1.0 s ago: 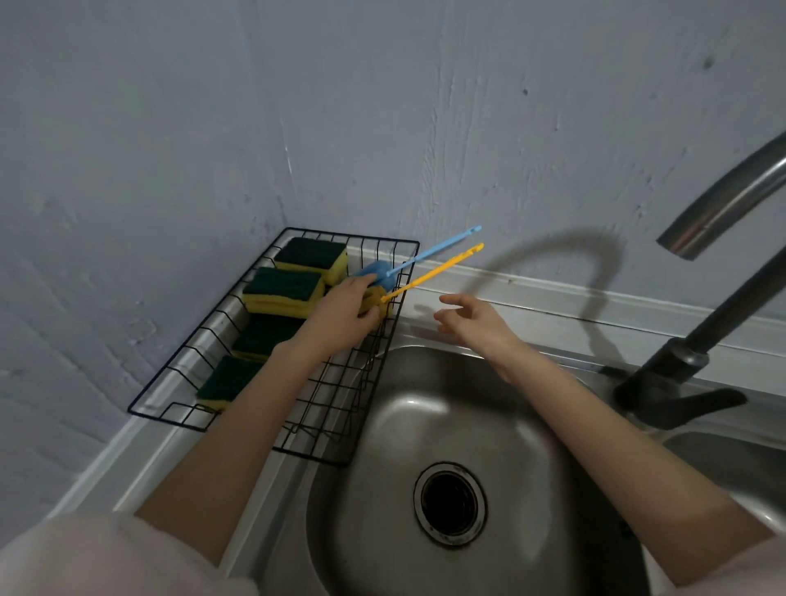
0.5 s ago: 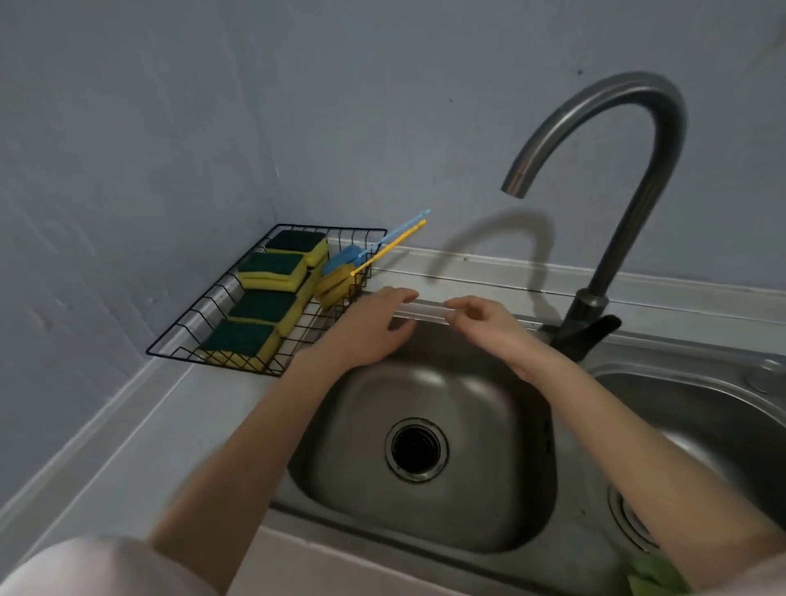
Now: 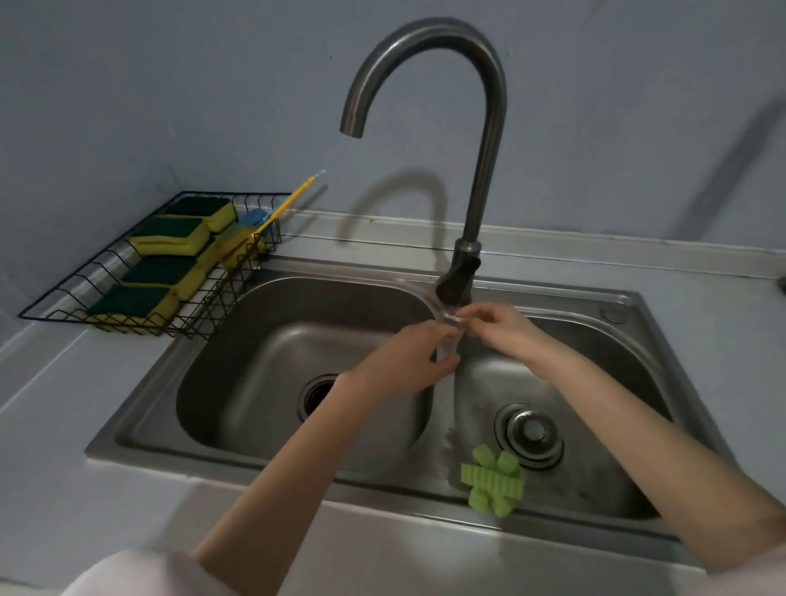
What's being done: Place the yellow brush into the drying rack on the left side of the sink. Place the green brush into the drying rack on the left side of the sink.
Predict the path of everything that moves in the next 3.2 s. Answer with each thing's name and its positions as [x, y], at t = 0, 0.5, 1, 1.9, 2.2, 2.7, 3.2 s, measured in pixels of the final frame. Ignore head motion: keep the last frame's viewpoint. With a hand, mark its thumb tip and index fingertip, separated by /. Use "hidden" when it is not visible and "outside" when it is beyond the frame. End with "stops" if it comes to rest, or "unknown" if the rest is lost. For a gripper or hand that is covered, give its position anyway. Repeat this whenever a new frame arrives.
green sponge brush: [494, 479] [494, 479] [486, 486] [386, 373] [282, 329] [171, 251] [183, 212]
left hand: [457, 358]/[459, 334] [536, 447]/[516, 436] [502, 465]/[488, 442] [356, 392]/[358, 356] [265, 347]/[272, 317] [159, 265]/[167, 240] [192, 246]/[199, 219]
right hand: [462, 318]/[449, 313] [511, 442]/[516, 448] [494, 442]/[493, 443] [435, 317]/[435, 321] [361, 282]/[359, 287] [271, 213]/[264, 216] [251, 179]/[247, 179]

